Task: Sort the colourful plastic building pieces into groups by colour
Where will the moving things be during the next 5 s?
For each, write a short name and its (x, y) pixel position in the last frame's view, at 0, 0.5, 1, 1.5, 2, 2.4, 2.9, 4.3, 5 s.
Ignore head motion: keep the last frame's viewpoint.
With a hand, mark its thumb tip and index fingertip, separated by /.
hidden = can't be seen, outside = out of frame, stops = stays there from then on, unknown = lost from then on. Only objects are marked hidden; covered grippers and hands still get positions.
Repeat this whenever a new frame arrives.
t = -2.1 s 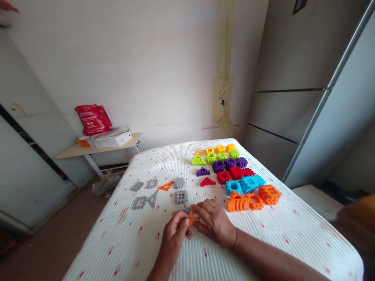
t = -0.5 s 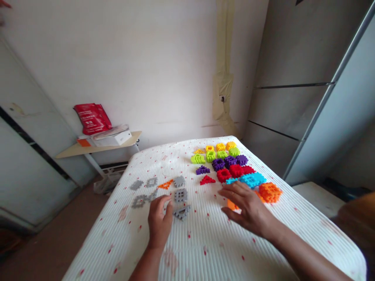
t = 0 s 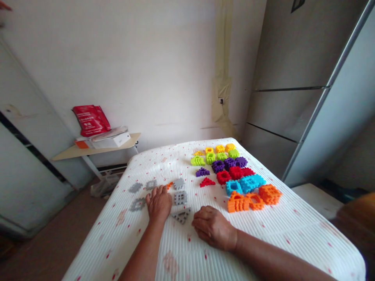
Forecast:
orange triangular building piece: (168, 186) (165, 193) (186, 209) (194, 216) (202, 224) (243, 197) (241, 197) (236, 196) (236, 196)
left hand: (168, 194)/(169, 188) (164, 195)/(164, 194) (180, 209)/(179, 198) (188, 215)/(187, 203) (188, 218)/(188, 206) (186, 217)/(186, 205) (185, 214)/(185, 206) (155, 204)/(157, 198) (155, 206)/(159, 201)
right hand: (197, 229)/(194, 232) (197, 230)/(193, 232) (196, 225)/(191, 208) (195, 225)/(193, 211) (207, 230)/(203, 216) (244, 200)/(240, 191) (240, 200)/(235, 194) (190, 218)/(184, 212) (190, 220)/(186, 217)

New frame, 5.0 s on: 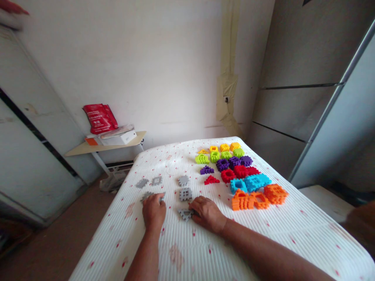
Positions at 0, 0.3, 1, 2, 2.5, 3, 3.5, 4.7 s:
grey triangular building piece: (161, 197) (161, 198) (162, 197) (161, 197) (161, 198) (162, 194) (160, 195) (186, 204)
left hand: (160, 201)/(164, 196) (160, 200)/(162, 194) (161, 200)/(162, 195) (160, 201)/(162, 196) (161, 199)/(162, 194) (163, 196)/(164, 189) (159, 195)/(158, 191) (180, 204)/(182, 203)
right hand: (195, 215)/(191, 212) (191, 223)/(188, 208) (185, 226)/(189, 213) (184, 225)/(189, 212) (184, 228)/(189, 212) (185, 229)/(189, 213) (184, 218)/(187, 207) (193, 206)/(191, 204)

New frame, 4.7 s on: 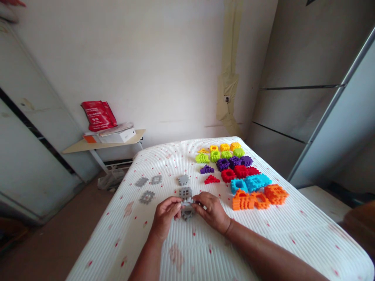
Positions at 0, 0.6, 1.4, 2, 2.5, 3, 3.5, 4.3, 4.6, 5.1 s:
left hand: (181, 203)/(182, 202) (181, 202)/(182, 201) (186, 205)/(185, 207) (188, 208)/(187, 208) (187, 206)/(187, 207) (189, 210)/(189, 209) (184, 205)/(184, 204) (183, 203)/(183, 202) (183, 204)/(184, 203) (178, 202)/(179, 200)
right hand: (194, 205)/(191, 203) (194, 208)/(191, 207) (194, 211)/(194, 211) (193, 211)/(195, 211) (193, 211)/(192, 205) (194, 210)/(191, 204) (194, 208)/(195, 206) (194, 204)/(195, 207) (194, 203)/(196, 207) (196, 218)/(190, 200)

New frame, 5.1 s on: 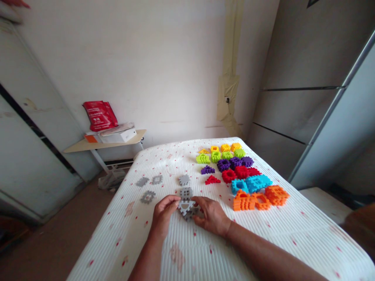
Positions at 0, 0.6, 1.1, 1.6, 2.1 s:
right hand: (197, 218)/(191, 201) (198, 216)/(193, 213) (199, 215)/(193, 210) (197, 210)/(191, 199) (196, 212)/(193, 208)

